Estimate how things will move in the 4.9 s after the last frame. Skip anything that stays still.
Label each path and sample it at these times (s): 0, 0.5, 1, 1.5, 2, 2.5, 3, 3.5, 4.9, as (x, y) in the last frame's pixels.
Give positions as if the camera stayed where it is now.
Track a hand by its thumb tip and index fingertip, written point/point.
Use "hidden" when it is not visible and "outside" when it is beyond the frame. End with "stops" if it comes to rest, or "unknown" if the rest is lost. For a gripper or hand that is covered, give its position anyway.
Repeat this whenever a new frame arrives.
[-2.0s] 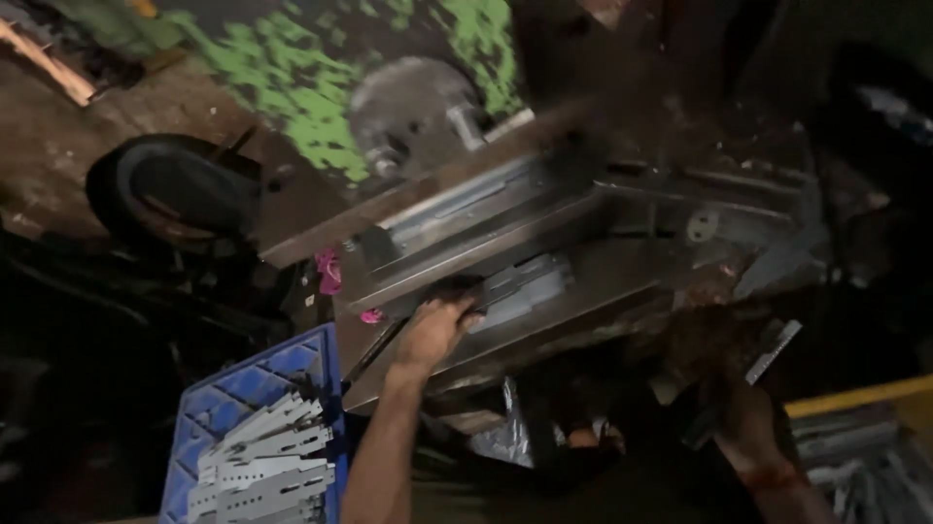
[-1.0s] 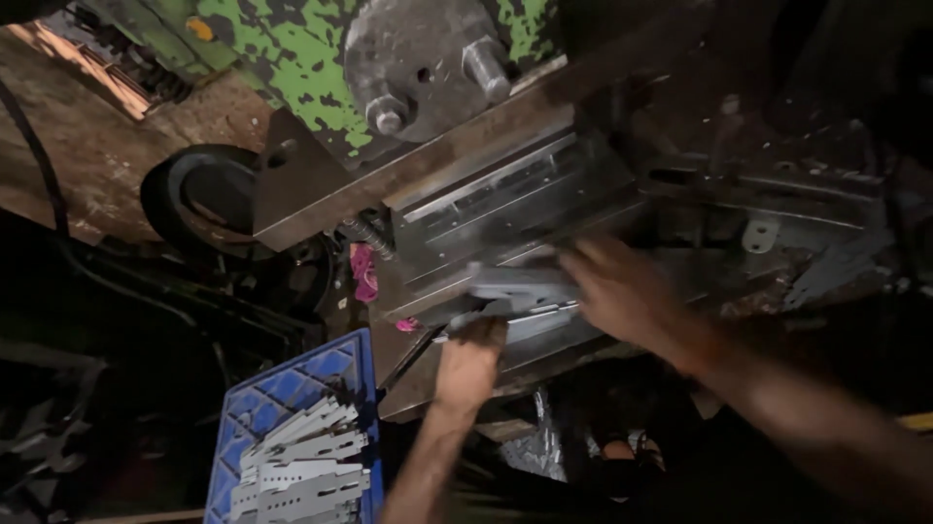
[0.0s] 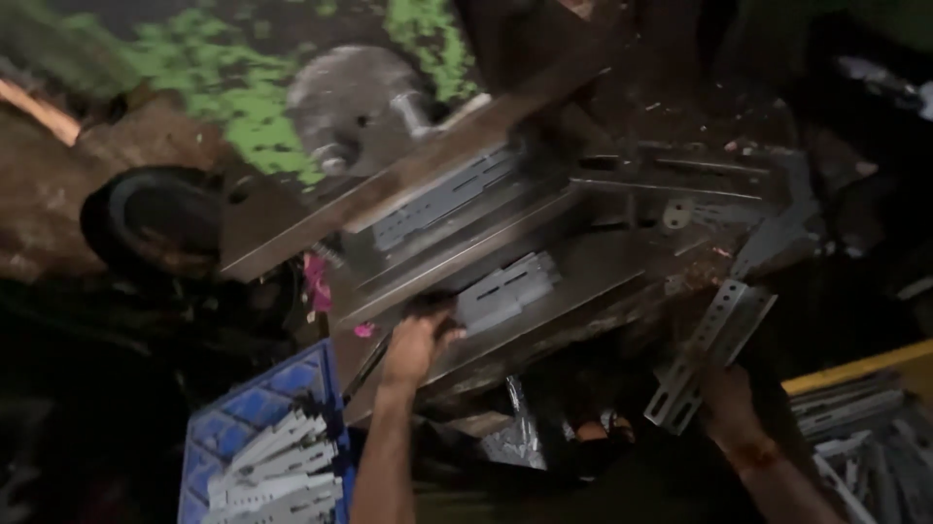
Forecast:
perforated metal strip: (714, 361) (596, 303) (464, 266) (747, 351) (680, 361) (658, 327) (473, 261) outside hidden
perforated metal strip: (700, 349) (709, 344) (720, 338) (731, 332) hidden hidden hidden hidden hidden
perforated metal strip: (445, 198) (445, 198) (453, 241) hidden hidden hidden hidden hidden hidden
perforated metal strip: hidden (472, 300) (487, 311) (439, 183) (433, 194) (444, 199) (455, 205) (892, 363) hidden
left hand: (464, 330)/(450, 303) (447, 334)/(460, 302) (471, 346)/(480, 324) (430, 220)/(431, 209) (467, 311)/(456, 304) (478, 324)/(467, 309) (476, 326)/(466, 318) (504, 335)/(487, 301) (436, 239)/(443, 223)
right hand: (698, 347)/(688, 354) (610, 286)/(617, 257) (489, 259)/(469, 242) (748, 340)/(725, 330) (668, 356)/(657, 350) (642, 311)/(666, 289) (504, 264)/(493, 242) (881, 421)/(911, 391) (678, 418)/(676, 388)

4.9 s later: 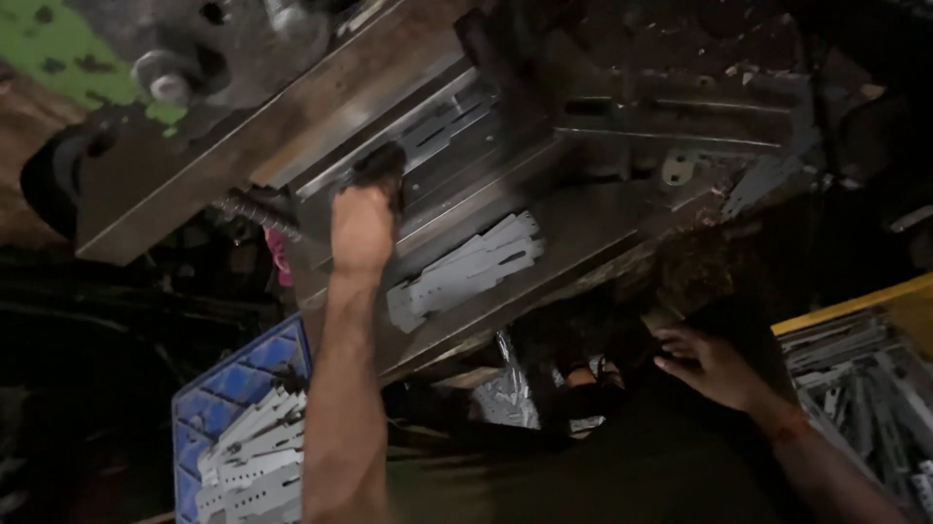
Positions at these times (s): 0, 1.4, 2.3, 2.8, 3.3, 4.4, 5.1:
perforated metal strip: (415, 146) (399, 169) (716, 307) (755, 251) (449, 263) (677, 297) (658, 254)
perforated metal strip: hidden (457, 274) (403, 168) (403, 168) (403, 168) (697, 278) hidden
perforated metal strip: hidden hidden hidden (459, 259) (459, 285) (381, 162) hidden
left hand: (396, 192)/(402, 174) (447, 321)/(463, 289) (458, 264)/(439, 231) (438, 289)/(444, 267) (468, 317)/(474, 294) (437, 259)/(424, 229) (430, 292)/(437, 263)
right hand: (660, 361)/(659, 331) (406, 224)/(404, 172) (713, 294)/(695, 301) (710, 285)/(709, 289) (483, 238)/(446, 213) (683, 288)/(667, 278) (636, 259)/(659, 237)

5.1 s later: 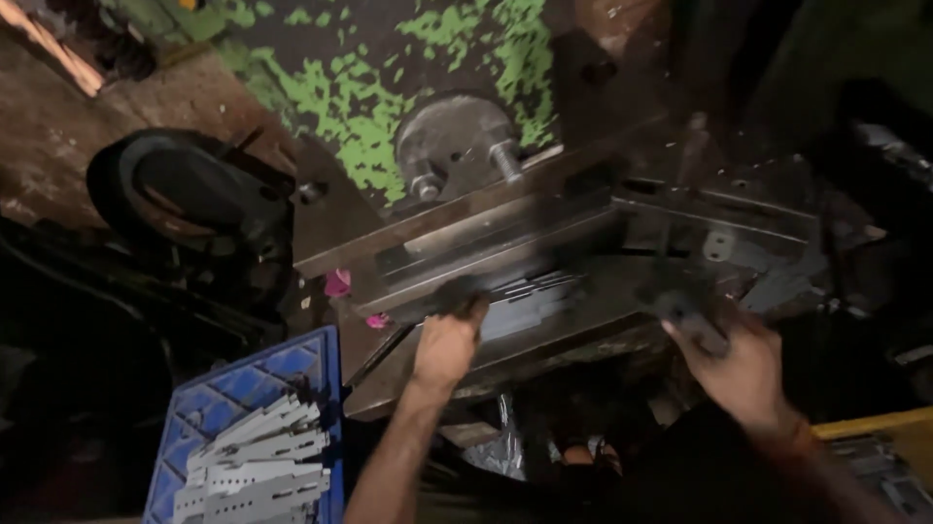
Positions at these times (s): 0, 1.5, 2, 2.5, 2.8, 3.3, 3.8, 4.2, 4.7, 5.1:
perforated metal strip: (692, 320) (667, 395) (716, 338) (501, 277) (488, 287) outside hidden hidden hidden hidden
perforated metal strip: (503, 291) (482, 202) (482, 202) (482, 202) (484, 250) hidden hidden hidden hidden hidden
perforated metal strip: hidden hidden hidden hidden hidden hidden hidden (505, 264) (491, 208) (486, 215)
left hand: (474, 326)/(484, 300) (498, 301)/(490, 297) (496, 320)/(485, 311) (500, 326)/(491, 323) (490, 331)/(484, 328) (493, 315)/(471, 315) (433, 325)/(430, 307) (460, 312)/(470, 275) (478, 258)/(477, 227) (496, 338)/(475, 300)
right hand: (673, 321)/(692, 306) (671, 392)/(654, 381) (672, 352)/(701, 352) (535, 276)/(536, 258) (524, 292)/(516, 265) outside (801, 492)/(815, 459) (658, 439)/(656, 414) (666, 429)/(665, 409) (666, 419)/(658, 396)

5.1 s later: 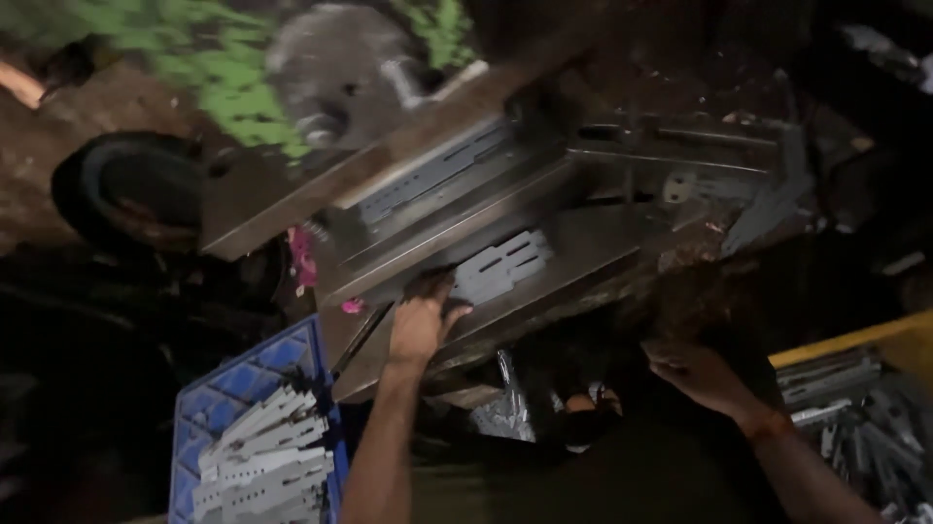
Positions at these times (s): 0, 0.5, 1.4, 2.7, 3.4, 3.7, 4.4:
perforated metal strip: (434, 175) (434, 175) (727, 312) (474, 281) (720, 269) (712, 329) (696, 302)
perforated metal strip: hidden (478, 273) (428, 157) (432, 176) (755, 277) hidden hidden
perforated metal strip: hidden hidden hidden (482, 298) (434, 194) (440, 180) (428, 185)
left hand: (470, 305)/(447, 268) (457, 310)/(464, 277) (408, 208)/(410, 193) (470, 323)/(476, 309) (428, 230)/(427, 198) (448, 217)/(439, 191) (446, 292)/(441, 281)
right hand: (655, 366)/(647, 345) (590, 290)/(591, 260) (729, 306)/(717, 296) (533, 259)/(512, 236) (714, 298)/(699, 290) (705, 326)/(696, 313) (699, 290)/(687, 296)

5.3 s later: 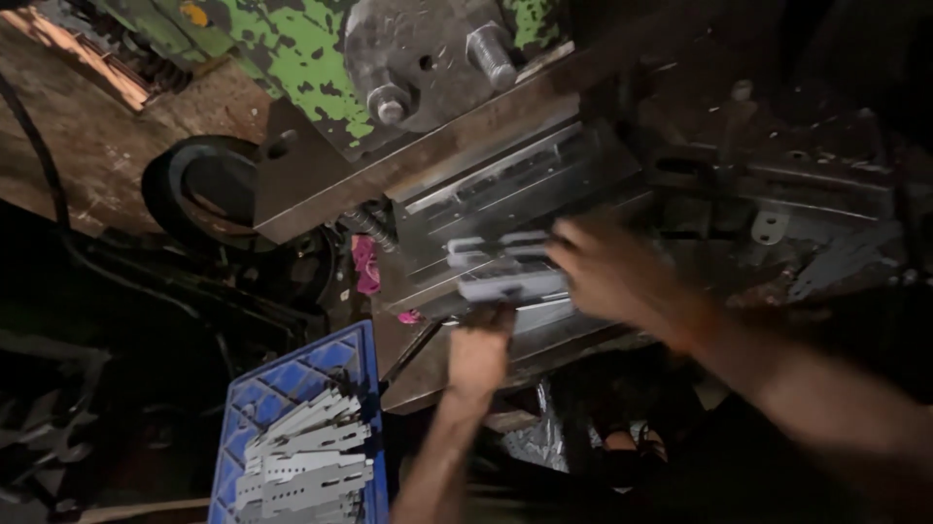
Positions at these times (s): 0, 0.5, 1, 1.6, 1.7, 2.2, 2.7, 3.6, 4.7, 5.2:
perforated metal strip: (525, 284) (777, 373) (745, 372) (630, 284) (554, 263) (525, 294) (747, 356) (598, 317) (740, 441) hidden
perforated metal strip: (510, 306) (516, 168) (491, 184) (491, 184) (491, 184) (516, 262) hidden hidden hidden hidden
perforated metal strip: hidden hidden hidden (509, 292) (515, 297) (489, 321) (492, 169) (524, 193) (758, 387) hidden
left hand: (502, 331)/(506, 310) (496, 205)/(493, 183) (510, 313)/(488, 284) (487, 324)/(500, 302) (490, 328)/(506, 301) (484, 340)/(491, 318) (501, 207)/(491, 195) (522, 306)/(509, 303) (509, 312)/(508, 308) (487, 302)/(472, 291)
right hand: (573, 279)/(556, 251) (792, 371)/(763, 359) (752, 365)/(724, 355) (644, 280)/(647, 230) (597, 268)/(589, 221) (571, 286)/(555, 258) (708, 389)/(729, 386) (639, 317)/(626, 285) (768, 464)/(771, 430) outside

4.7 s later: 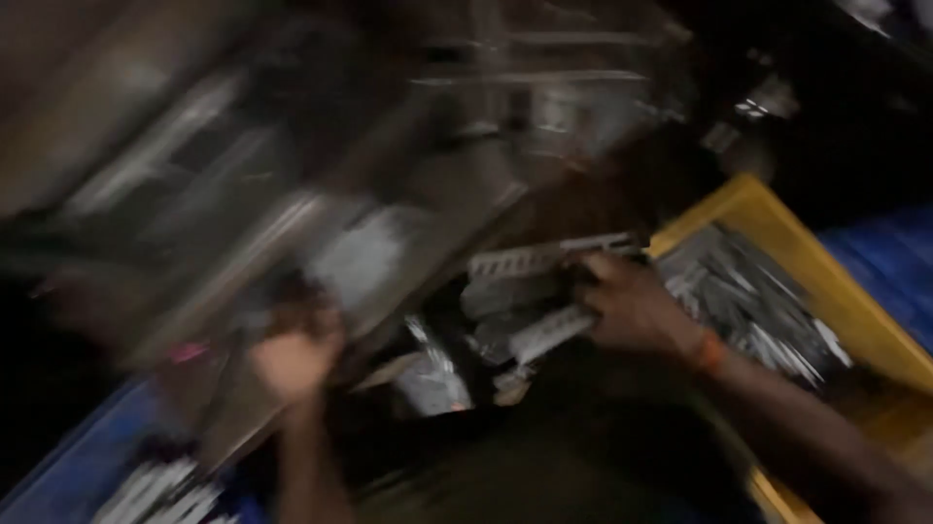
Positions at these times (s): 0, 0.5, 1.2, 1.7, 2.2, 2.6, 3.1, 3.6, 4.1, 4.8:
perforated metal strip: hidden hidden (291, 308) (197, 153) (163, 177) (183, 176) (206, 174) (585, 228) (561, 228) (389, 255)
perforated metal strip: hidden hidden hidden (323, 293) (323, 293) (317, 287) (325, 301) (157, 142) (135, 207) (135, 207)
left hand: (299, 311)/(298, 306) (287, 301)/(260, 301) (267, 376)/(239, 350) (183, 215)/(174, 182) (335, 325)/(279, 292) (307, 331)/(301, 292) (349, 350)/(343, 307) (171, 220)/(163, 195) (324, 328)/(272, 298) (323, 344)/(323, 313)
right hand: (580, 320)/(571, 289) (779, 342)/(792, 316) (533, 310)/(525, 286) (543, 318)/(541, 307) (542, 309)/(538, 295) (477, 256)/(469, 231) (244, 259)/(203, 193) (569, 220)/(563, 213) (544, 218)/(539, 230) (411, 235)/(373, 212)

